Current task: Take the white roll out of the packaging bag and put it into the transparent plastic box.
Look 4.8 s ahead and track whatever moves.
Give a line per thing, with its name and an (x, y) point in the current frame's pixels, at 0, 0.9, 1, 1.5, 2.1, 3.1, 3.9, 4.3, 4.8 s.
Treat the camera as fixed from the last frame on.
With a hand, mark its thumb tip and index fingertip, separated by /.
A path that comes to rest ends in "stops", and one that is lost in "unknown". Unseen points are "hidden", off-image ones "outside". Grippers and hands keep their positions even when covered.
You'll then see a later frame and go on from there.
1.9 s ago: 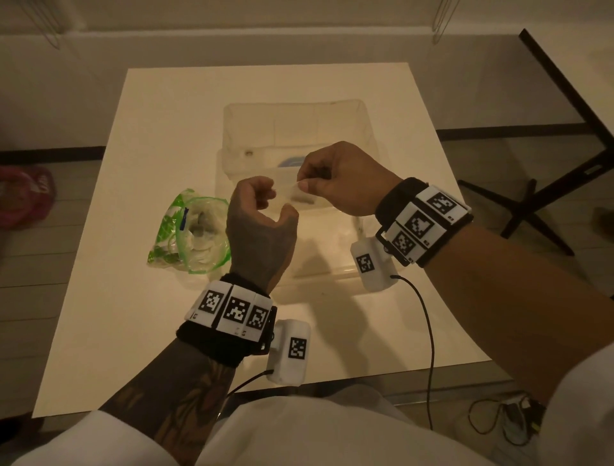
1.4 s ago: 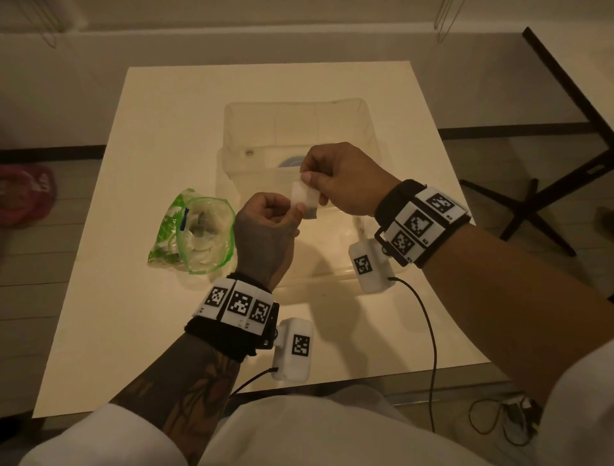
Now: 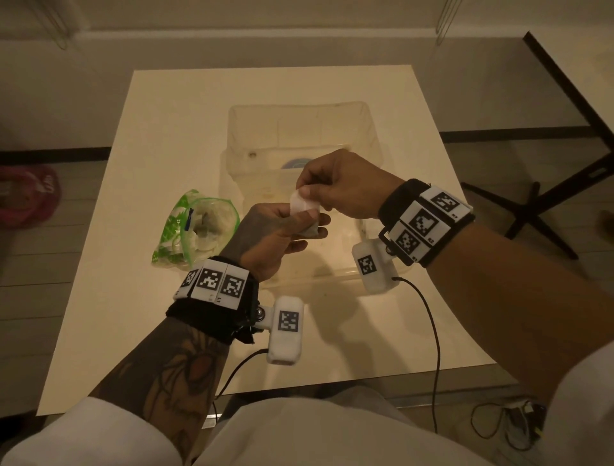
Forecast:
small white roll: (304, 213) (307, 214) (308, 217) (309, 214) (307, 216) (326, 221) hidden hidden hidden
left hand: (315, 210)/(321, 213) (318, 226)/(322, 226) (317, 223)/(323, 227) (313, 219)/(322, 226) (316, 228)/(316, 225) (320, 231)/(322, 226) (307, 245)/(310, 249) (307, 245)/(309, 249) (298, 239)/(300, 244)
right hand: (301, 189)/(298, 196) (298, 205)/(299, 207) (298, 207)/(299, 210) (305, 198)/(307, 202) (307, 205)/(309, 202) (330, 205)/(330, 206) (382, 246)/(380, 248) (389, 225)/(385, 228) (380, 240)/(377, 244)

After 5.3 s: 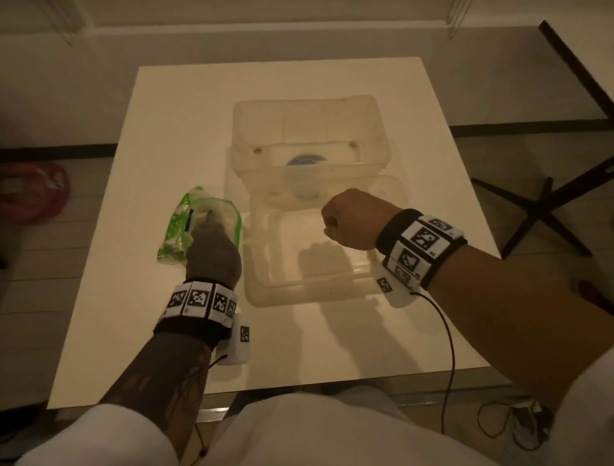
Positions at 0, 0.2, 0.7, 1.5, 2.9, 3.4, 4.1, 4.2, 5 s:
small white roll: hidden hidden hidden (262, 215) (302, 199) (302, 203) (301, 206) (305, 207) (308, 218)
green and clear packaging bag: (199, 224) (194, 229) (192, 231) (198, 241) stops
left hand: (220, 242)/(210, 220) (225, 249)/(217, 232) (219, 244)/(208, 236) (256, 198)/(257, 204) (300, 208)/(285, 197) (292, 208)/(288, 206) (294, 201)/(299, 203) (294, 201)/(303, 205) (322, 223)/(330, 226)
right hand: (325, 226)/(335, 234) (309, 235)/(320, 241) (308, 239)/(317, 243) (279, 203)/(272, 192) (310, 184)/(302, 185) (309, 185)/(301, 187) (305, 183)/(298, 188) (305, 184)/(298, 188) (301, 200)/(305, 212)

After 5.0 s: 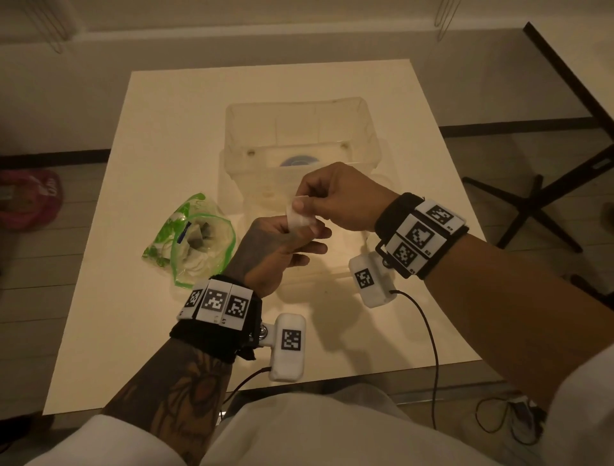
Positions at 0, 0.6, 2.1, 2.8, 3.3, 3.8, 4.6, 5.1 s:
small white roll: (300, 217) (301, 212) (318, 214) (338, 212) (351, 209) (350, 207) (345, 209) hidden
left hand: (315, 222)/(322, 225) (307, 218)/(316, 218) (318, 212)/(325, 221) (308, 230)/(309, 232) (303, 252)/(300, 258) (302, 249)/(298, 261) (284, 240)/(283, 244) (208, 259)/(199, 245)
right hand: (293, 200)/(298, 211) (292, 202)/(294, 212) (320, 196)/(318, 197) (340, 200)/(336, 200) (356, 198)/(351, 202) (359, 186)/(356, 191) (348, 203)/(340, 197) (318, 207)/(312, 209)

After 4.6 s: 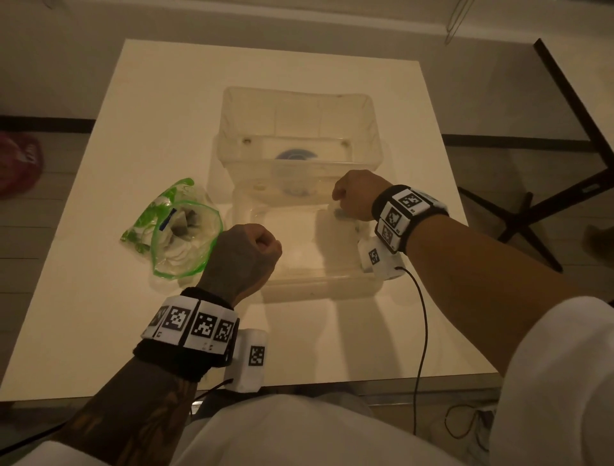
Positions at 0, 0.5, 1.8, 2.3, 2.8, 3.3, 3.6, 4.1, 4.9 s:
small white roll: hidden hidden hidden hidden (180, 232) (251, 232) (281, 201) (293, 207) (288, 210)
green and clear packaging bag: (176, 230) (176, 230) (160, 231) (154, 234) (162, 241) stops
left hand: (274, 237)/(273, 241) (192, 249)/(183, 233) (190, 251)/(189, 238) (182, 249)/(177, 235) (185, 238)/(169, 209) (243, 234)/(240, 209) (271, 206)/(257, 197) (289, 216)/(277, 216) (274, 205)/(276, 204)
right hand: (344, 204)/(335, 197) (312, 205)/(306, 207) (286, 233)/(281, 240) (282, 234)/(280, 241) (279, 236)/(278, 231) (256, 227)/(248, 215) (287, 199)/(286, 207) (300, 188)/(298, 196) (298, 190)/(292, 188)

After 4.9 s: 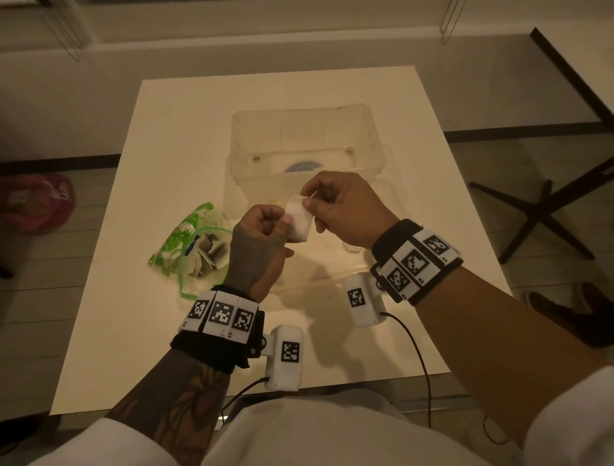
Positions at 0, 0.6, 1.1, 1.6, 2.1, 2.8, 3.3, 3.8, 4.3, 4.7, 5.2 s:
small white roll: (298, 218) (297, 207) (297, 208) (304, 220) (305, 218) (305, 222) (309, 215) (312, 215) (317, 216) (317, 217) (334, 213)
left hand: (285, 214)/(286, 213) (272, 209)/(285, 212) (290, 210)/(289, 213) (303, 211)/(318, 221) (314, 210)/(323, 216) (321, 224)/(326, 231) (326, 223)/(330, 231) (324, 219)/(328, 226) (324, 214)/(329, 220) (328, 225)/(326, 224) (324, 215)/(324, 217)
right hand: (305, 199)/(300, 198) (306, 195)/(305, 205) (305, 194)/(306, 204) (304, 197)/(301, 209) (304, 196)/(300, 202) (299, 200)/(299, 206) (303, 198)/(304, 200) (308, 199)/(309, 202) (312, 199)/(313, 201) (315, 201)/(316, 205) (332, 196)/(329, 196)

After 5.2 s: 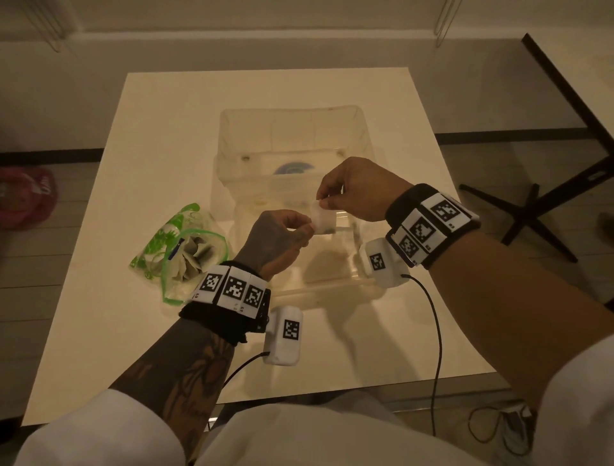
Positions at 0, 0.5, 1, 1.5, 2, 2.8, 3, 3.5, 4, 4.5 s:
small white roll: (323, 218) (341, 215) (341, 214) (341, 219) (339, 224) (342, 228) (342, 229) (344, 232) (339, 228) hidden
left hand: (313, 220)/(313, 222) (309, 242)/(306, 256) (303, 246)/(300, 262) (301, 244)/(298, 259) (295, 244)/(296, 260) (291, 248)/(292, 264) stops
right hand: (322, 200)/(318, 200) (346, 202)/(340, 206) (348, 193)/(347, 199) (341, 210)/(341, 208) (341, 217)/(341, 218) (342, 250)/(347, 238) (341, 229)/(340, 225) (347, 218)/(347, 222) (348, 207)/(342, 208) (338, 231)/(326, 229)

